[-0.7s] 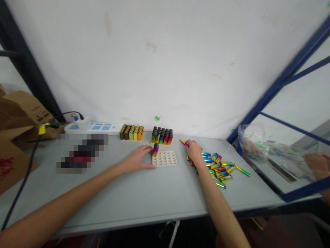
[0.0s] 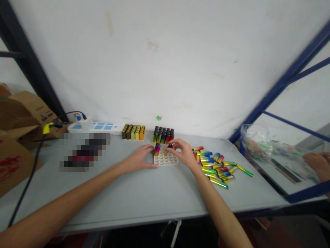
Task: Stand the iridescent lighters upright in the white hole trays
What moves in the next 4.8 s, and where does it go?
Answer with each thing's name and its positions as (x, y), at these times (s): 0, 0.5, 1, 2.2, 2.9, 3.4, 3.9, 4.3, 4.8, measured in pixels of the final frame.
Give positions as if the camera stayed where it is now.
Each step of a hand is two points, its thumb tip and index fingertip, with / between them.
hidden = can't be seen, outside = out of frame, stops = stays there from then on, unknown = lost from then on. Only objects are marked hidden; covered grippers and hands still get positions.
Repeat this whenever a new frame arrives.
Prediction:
pink and gold lighter: (168, 149) (159, 152) (157, 154) (157, 153) (157, 153) (157, 153) (157, 153) hidden hidden
blue and gold lighter: (190, 154) (190, 154) (190, 154) (189, 153) (182, 151) (179, 148) (161, 155) (156, 156) (157, 156)
right hand: (168, 148)/(169, 143) (160, 148)/(166, 147) (152, 153)/(160, 151) (184, 151)/(186, 149) (178, 152)/(181, 149) (174, 149)/(176, 144) (161, 155)/(162, 151) (156, 159)/(154, 153) (196, 144)/(194, 140)

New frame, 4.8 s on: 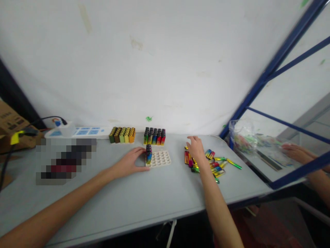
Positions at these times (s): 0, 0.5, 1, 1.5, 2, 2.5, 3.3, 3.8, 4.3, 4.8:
blue and gold lighter: hidden (196, 149) (174, 147) (160, 152) (153, 157) (149, 161) (148, 165) stops
red and gold lighter: (188, 147) (185, 143) (185, 143) (185, 143) (185, 143) (185, 143) (184, 142) (174, 142) (160, 147) (158, 151)
right hand: (188, 143)/(186, 139) (196, 151)/(195, 149) (174, 146)/(173, 142) (159, 155)/(157, 152) (155, 158)/(156, 153) (152, 161)/(151, 155) (181, 146)/(181, 143) (169, 148)/(172, 135) (157, 156)/(156, 149) (159, 151)/(158, 144)

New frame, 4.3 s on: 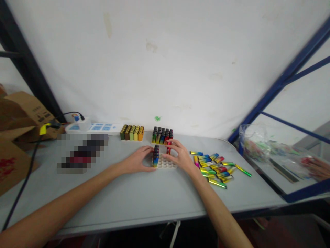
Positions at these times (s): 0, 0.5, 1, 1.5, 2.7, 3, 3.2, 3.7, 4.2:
red and gold lighter: (169, 147) (166, 150) (164, 153) stops
blue and gold lighter: (196, 153) (196, 153) (196, 153) (196, 153) (179, 144) (173, 152) (169, 153) (166, 154) (165, 155)
right hand: (164, 155)/(164, 148) (167, 150)/(166, 143) (164, 152)/(162, 149) (172, 150)/(171, 148) (176, 146)/(174, 138) (171, 152)/(172, 151) (167, 154)/(168, 151) (164, 154)/(166, 151) (163, 156)/(164, 153)

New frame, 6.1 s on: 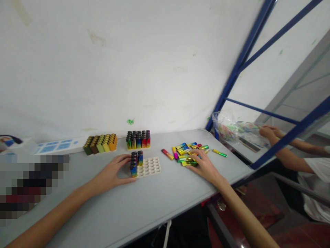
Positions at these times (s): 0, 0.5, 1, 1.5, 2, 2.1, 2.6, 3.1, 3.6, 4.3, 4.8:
green and gold lighter: (191, 163) (192, 161) (158, 154) (146, 159) (142, 166) (142, 166) stops
green and gold lighter: (184, 160) (184, 160) (184, 160) (184, 160) (184, 160) (184, 160) (184, 160) (184, 160) (176, 162) (153, 162) (144, 162)
right hand: (189, 166)/(188, 158) (192, 164)/(190, 162) (157, 152)/(159, 151) (144, 160)/(146, 156) (143, 164)/(147, 166) (142, 165)/(146, 166) (142, 169)/(148, 168) (187, 162)/(185, 158) (176, 165)/(175, 159) (154, 164)/(153, 156) (145, 159)/(140, 155)

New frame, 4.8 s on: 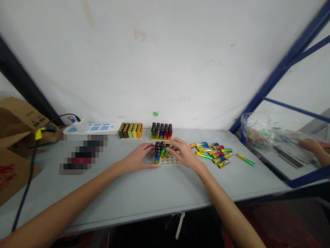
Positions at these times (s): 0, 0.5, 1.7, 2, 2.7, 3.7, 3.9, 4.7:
green and gold lighter: (204, 156) (204, 156) (204, 156) (203, 151) (173, 151) (171, 153) (166, 157) (163, 158)
right hand: (168, 149)/(163, 145) (167, 154)/(165, 150) (200, 152)/(197, 150) (202, 152)/(197, 148) (166, 155)/(167, 151) (171, 152)/(172, 144) (167, 157)/(170, 151) (164, 160)/(162, 155)

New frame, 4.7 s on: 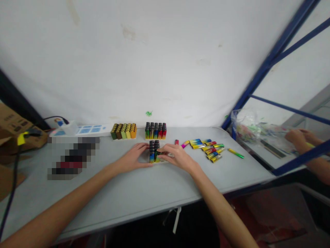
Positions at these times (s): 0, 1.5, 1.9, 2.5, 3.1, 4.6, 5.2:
red and gold lighter: hidden hidden hidden hidden (204, 141) (164, 145) (162, 147)
right hand: (159, 158)/(157, 154) (212, 145)/(209, 141) unknown

